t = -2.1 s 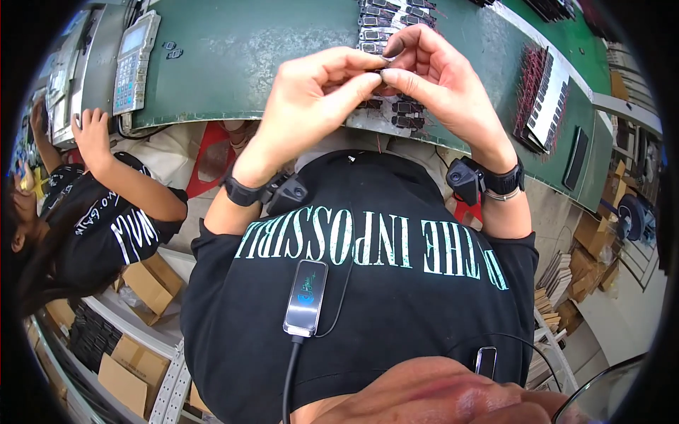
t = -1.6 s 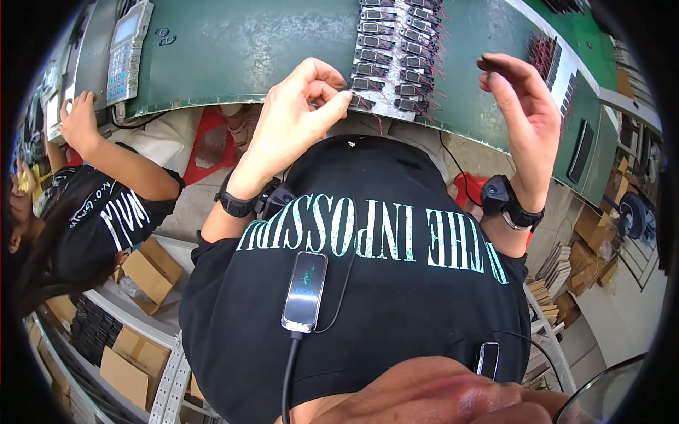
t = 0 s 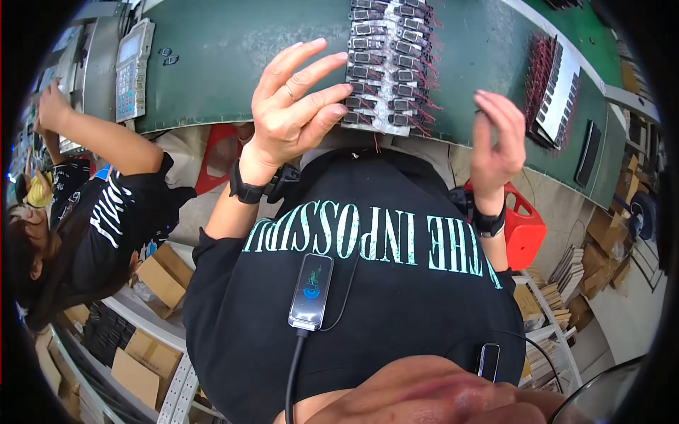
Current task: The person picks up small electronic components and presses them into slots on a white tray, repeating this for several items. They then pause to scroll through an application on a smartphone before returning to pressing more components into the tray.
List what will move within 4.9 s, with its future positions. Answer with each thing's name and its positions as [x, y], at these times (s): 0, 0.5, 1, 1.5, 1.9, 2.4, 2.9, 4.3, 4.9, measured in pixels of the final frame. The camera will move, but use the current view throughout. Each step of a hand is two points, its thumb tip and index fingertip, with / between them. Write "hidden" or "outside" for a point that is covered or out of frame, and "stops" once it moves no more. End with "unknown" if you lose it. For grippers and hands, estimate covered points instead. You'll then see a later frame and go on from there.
stack of white trays filled with wired components: [388, 64] [388, 64] [388, 64] [388, 64] [388, 64] [388, 64] [377, 52] [396, 44] [396, 44]
left hand: [348, 107]/[346, 86] [339, 106]/[345, 76] [352, 53]/[360, 21] [365, 21]/outside [372, 5]/outside outside outside [381, 105]/[386, 91] [287, 68]/[296, 52]
right hand: [468, 112]/[467, 98] [486, 90]/[485, 78] [490, 88]/[488, 75] unknown

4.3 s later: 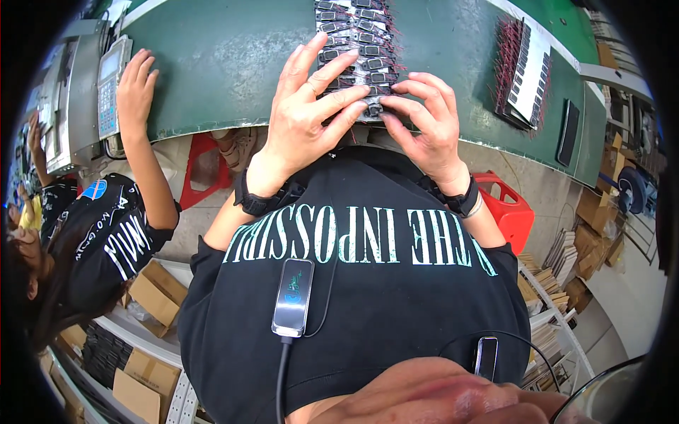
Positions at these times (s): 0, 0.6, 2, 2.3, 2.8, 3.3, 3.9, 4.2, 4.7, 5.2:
small black wired component: [375, 108] hidden [515, 77] [496, 80] [467, 72] [455, 64] [390, 53] [379, 58] [384, 66] [407, 115]
small black wired component: hidden hidden [201, 42] [212, 35] [249, 23] [293, 10] [387, 50] [376, 55] [381, 62] hidden
left hand: [358, 106]/[362, 92] [266, 77]/[274, 61] [194, 44]/[194, 34] [211, 40]/[216, 27] [245, 33]/[237, 28] [283, 21]/[280, 3] [380, 63]/[380, 38] [369, 65]/[373, 42] [375, 70]/[378, 50] [380, 108]/[382, 96]
right hand: [388, 115]/[386, 102] [506, 70]/[511, 57] [523, 85]/[514, 65] [501, 88]/[494, 68] [474, 74]/[463, 57] [472, 68]/[460, 53] [404, 56]/[400, 42] [394, 60]/[391, 47] [390, 62]/[387, 44] [422, 122]/[425, 108]

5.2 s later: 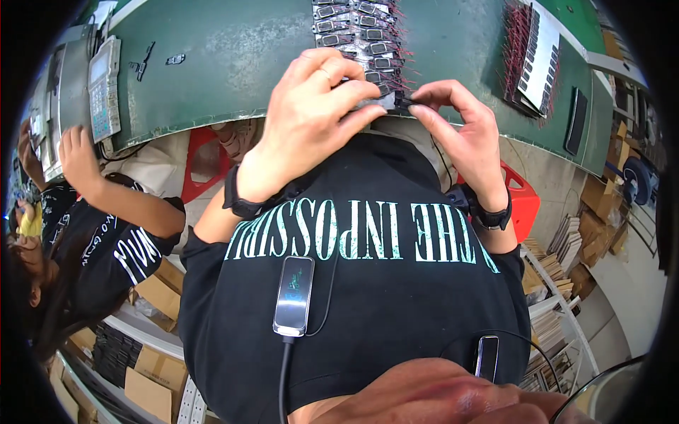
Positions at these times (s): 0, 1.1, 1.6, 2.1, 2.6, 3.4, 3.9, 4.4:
small black wired component: [402, 102] [402, 108] [403, 107] [403, 111] [402, 111] [396, 111] [430, 82] [400, 42]
left hand: [371, 98]/[372, 86] [359, 7]/outside [362, 13]/outside [362, 37]/[372, 20] [372, 64]/[383, 39] [360, 122]/[368, 97] [359, 102]/[373, 55] [280, 34]/[291, 29]
right hand: [418, 110]/[421, 95] [413, 117]/[418, 106] [415, 116]/[419, 106] [415, 118]/[419, 108] [412, 119]/[416, 110] [407, 119]/[411, 110] [443, 86]/[442, 72] [412, 41]/[401, 33]

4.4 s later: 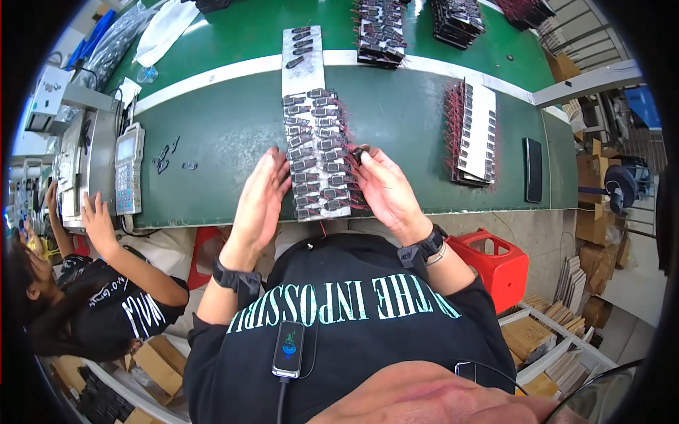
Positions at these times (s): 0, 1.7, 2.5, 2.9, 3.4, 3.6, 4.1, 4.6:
stack of white trays filled with wired components: [318, 154] [313, 133] [321, 128] [291, 126] [266, 154] [281, 155] [284, 154] [287, 154]
small black wired component: [359, 154] [441, 144] [426, 144] [403, 148] hidden hidden hidden [411, 147]
small black wired component: hidden hidden hidden [339, 166] [339, 166] [344, 168] [308, 160] [293, 156]
left hand: [269, 157]/[280, 148] [315, 130]/[288, 88] [335, 137]/[313, 93] [301, 112]/[292, 99] [249, 128]/[269, 131] [246, 124]/[274, 128] [248, 126]/[280, 127] [252, 126]/[278, 126]
right hand: [367, 151]/[360, 145] [444, 147]/[441, 137] [432, 147]/[428, 138] [412, 145]/[409, 139] [370, 153]/[362, 144] [355, 163]/[345, 155] [324, 162]/[314, 153] [314, 161]/[299, 154]

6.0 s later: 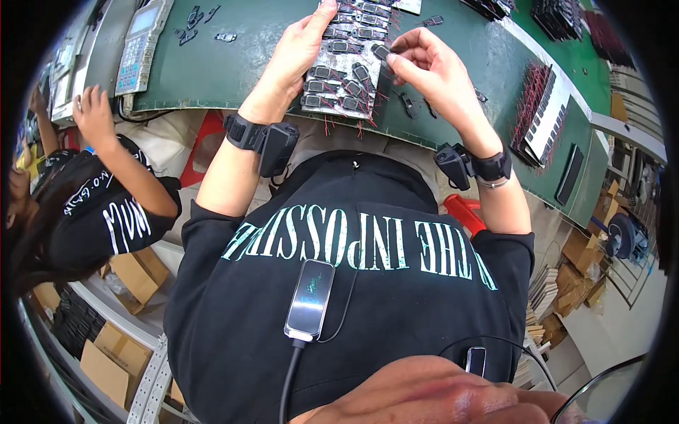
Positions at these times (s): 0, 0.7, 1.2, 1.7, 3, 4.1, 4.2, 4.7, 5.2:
stack of white trays filled with wired components: [348, 49] [352, 51] [368, 55] [369, 58] [353, 46] [337, 44] [339, 42] [344, 40] [349, 38]
small black wired component: [406, 104] [406, 104] [406, 104] [406, 104] [406, 104] [406, 104] [406, 104] [423, 89] [401, 52]
small black wired component: [431, 107] [431, 107] [431, 107] [431, 107] [401, 34] hidden hidden hidden hidden
left hand: [329, 6]/[351, 17] [330, 10]/[351, 18] [338, 11]/[365, 18] [337, 9]/[372, 18] [323, 2]/[353, 12] outside/[344, 9] outside/[344, 9] unknown
right hand: [389, 59]/[390, 51] [394, 63]/[397, 48] [363, 63]/[364, 54] [412, 72]/[411, 59] [404, 49]/[401, 28] [407, 65]/[410, 51] [410, 90]/[414, 78] [422, 98]/[425, 86] [412, 65]/[414, 43]

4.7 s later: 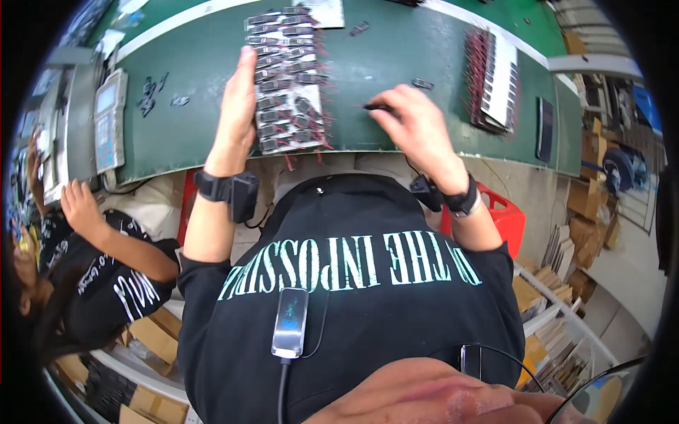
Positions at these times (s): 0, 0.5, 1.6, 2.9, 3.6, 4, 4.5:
stack of white trays filled with wired components: [292, 81] [296, 78] [310, 78] [309, 97] [325, 111] [325, 107] [370, 14]
small black wired component: [376, 107] [344, 81] [332, 77] hidden hidden hidden hidden
right hand: [378, 116]/[378, 103] [357, 89]/[353, 67] [370, 67]/[365, 42] [375, 10]/[340, 7] [407, 5]/[331, 15] [376, 15]/[327, 24] [472, 100]/[461, 85]

